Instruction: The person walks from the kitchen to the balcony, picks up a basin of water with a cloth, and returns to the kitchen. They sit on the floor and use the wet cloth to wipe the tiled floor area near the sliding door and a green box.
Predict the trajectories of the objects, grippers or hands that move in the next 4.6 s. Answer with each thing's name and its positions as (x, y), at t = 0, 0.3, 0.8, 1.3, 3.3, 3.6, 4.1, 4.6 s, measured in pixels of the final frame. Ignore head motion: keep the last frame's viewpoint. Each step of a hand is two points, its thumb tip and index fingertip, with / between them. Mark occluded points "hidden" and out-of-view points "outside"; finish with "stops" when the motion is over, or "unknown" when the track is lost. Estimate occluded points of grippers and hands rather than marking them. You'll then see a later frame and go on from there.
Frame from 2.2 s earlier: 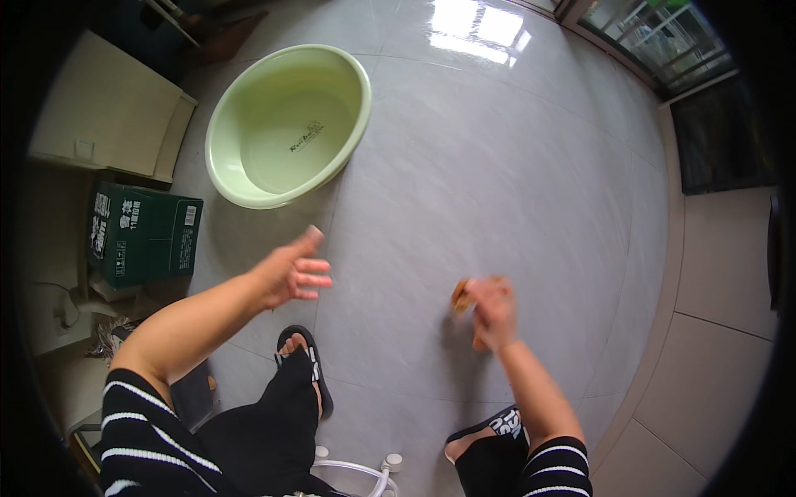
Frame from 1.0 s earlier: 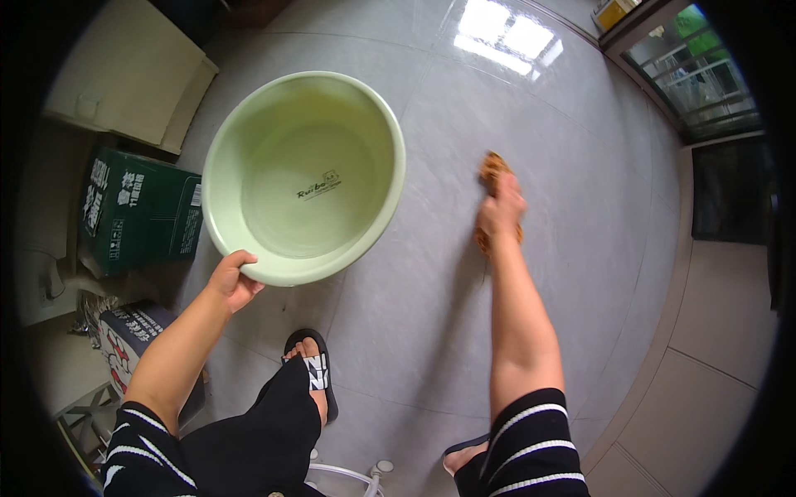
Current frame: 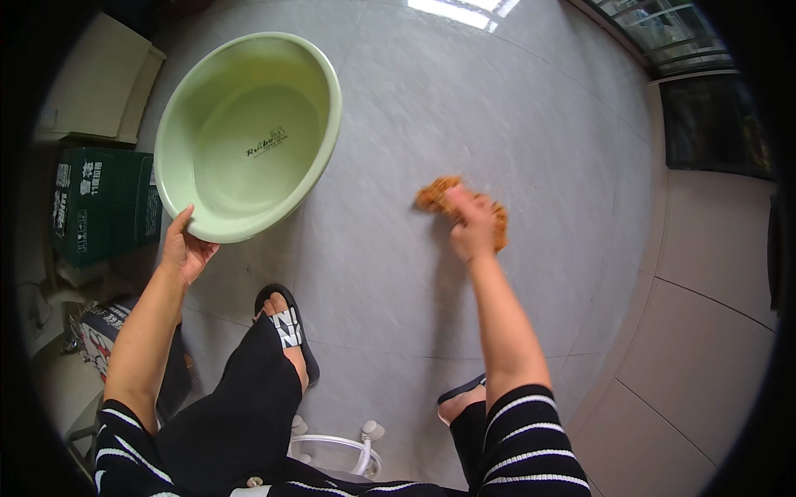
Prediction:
light green plastic basin: (249, 138) (246, 137) (243, 140) (243, 140) (464, 164) (466, 166) (475, 161) (475, 161)
orange cleaning cloth: (465, 211) (416, 306) (440, 267) (359, 203) (326, 256) (326, 256) (336, 241) (338, 252)
left hand: (193, 204)/(206, 206) (190, 207)/(202, 208) (319, 299)/(332, 253) (268, 282)/(268, 255) (409, 212)/(411, 211) (375, 238)/(368, 209) (196, 220)/(187, 186) (195, 224)/(182, 201)
right hand: (465, 225)/(451, 196) (437, 306)/(414, 296) (434, 287)/(418, 265) (349, 231)/(330, 214) (477, 252)/(476, 249) (479, 263)/(462, 260) (313, 261)/(311, 224) (327, 268)/(311, 248)

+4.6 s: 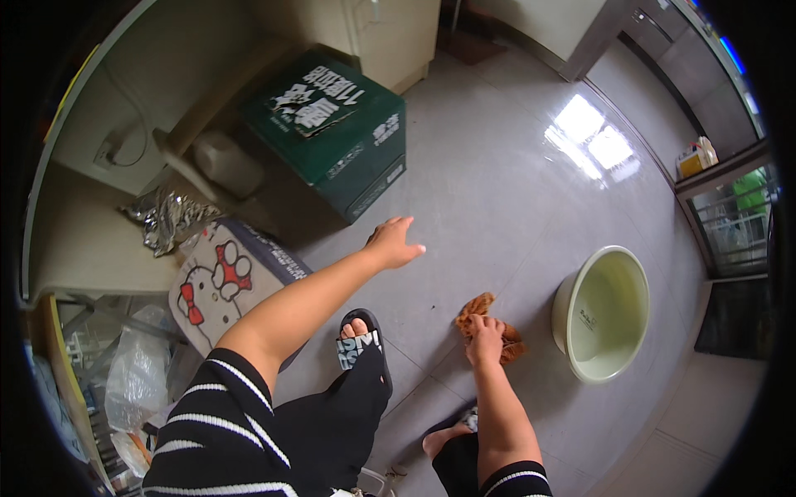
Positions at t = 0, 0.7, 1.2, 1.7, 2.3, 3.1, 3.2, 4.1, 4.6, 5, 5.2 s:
orange cleaning cloth: (489, 329) (463, 290) (525, 219) (521, 216) (488, 223) (502, 193) (555, 179) (563, 136) (476, 193) (420, 127) (417, 134)
left hand: (422, 247)/(408, 216) (403, 245)/(413, 200) (401, 245)/(413, 193) unknown
right hand: (476, 336)/(474, 316) (460, 304)/(459, 289) (521, 225)/(525, 211) (509, 233)/(525, 213) (495, 243)/(495, 226) (509, 198)/(511, 181) (551, 177)/(559, 167) (543, 125)/(544, 123) (480, 192)/(473, 186) (394, 128)/(395, 122) (412, 128)/(410, 126)

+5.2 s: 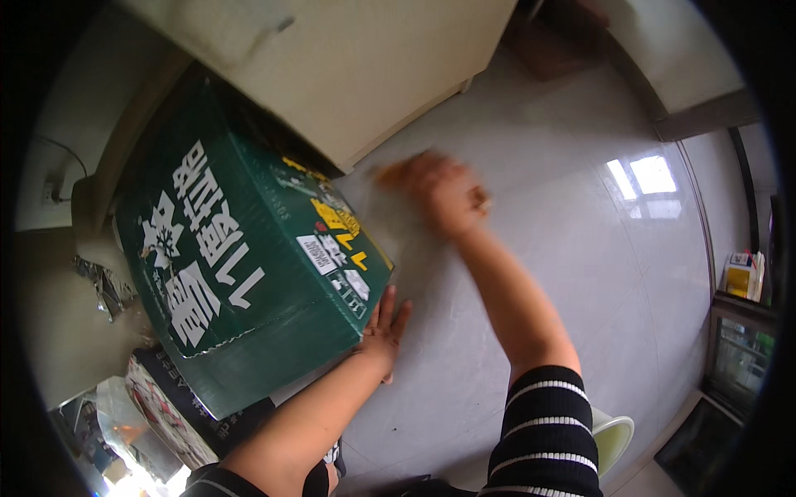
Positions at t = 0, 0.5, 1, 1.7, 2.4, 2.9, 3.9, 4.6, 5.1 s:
orange cleaning cloth: (433, 184) (491, 139) (462, 183) (468, 186) (431, 175) (431, 173) (566, 184) (456, 206) (450, 228)
left hand: (380, 375)/(398, 303) (363, 337)/(405, 301) (389, 371)/(399, 305) (402, 374)/(400, 302) (384, 375)/(404, 302) unknown
right hand: (427, 176)/(425, 169) (445, 150)/(439, 140) (437, 186)/(434, 181) (441, 189)/(440, 185) (420, 167)/(400, 151) (428, 168)/(410, 153) (562, 167)/(577, 162) (434, 216)/(430, 188) (426, 212)/(428, 191)

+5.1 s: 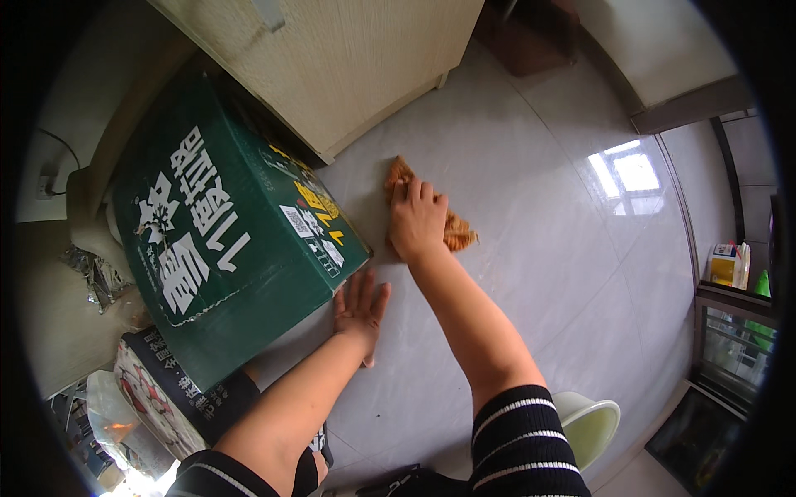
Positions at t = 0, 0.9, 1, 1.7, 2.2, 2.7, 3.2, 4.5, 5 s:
orange cleaning cloth: (427, 214) (397, 186) (402, 206) (528, 179) (469, 298) (435, 338) (464, 280) (558, 335) (411, 412)
left hand: (366, 361)/(379, 284) (371, 359)/(385, 280) (369, 360)/(381, 282) (368, 359)/(381, 280) (365, 359)/(379, 279) (365, 359)/(379, 277) (366, 356)/(379, 272) (358, 347)/(377, 261) (334, 380)/(364, 344)
right hand: (403, 199)/(405, 179) (357, 196)/(338, 182) (370, 223)/(348, 203) (517, 164)/(512, 145) (487, 289)/(485, 278) (419, 356)/(414, 344) (432, 287)/(426, 268) (554, 324)/(560, 311) (393, 421)/(389, 411)

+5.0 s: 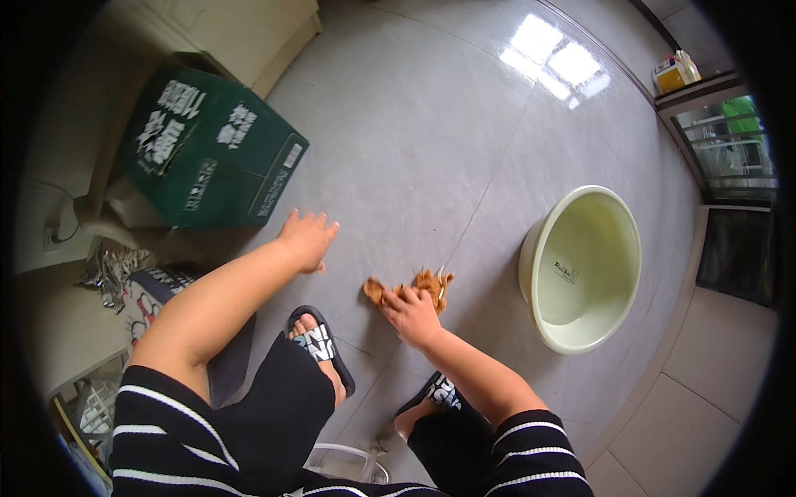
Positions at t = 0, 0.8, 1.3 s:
orange cleaning cloth: (412, 291) (438, 277) (434, 282)
left hand: (317, 267)/(333, 224) (312, 291)/(314, 237) (309, 294)/(316, 236)
right hand: (399, 308)/(389, 297) (436, 264)/(438, 246) (435, 272)/(437, 249)

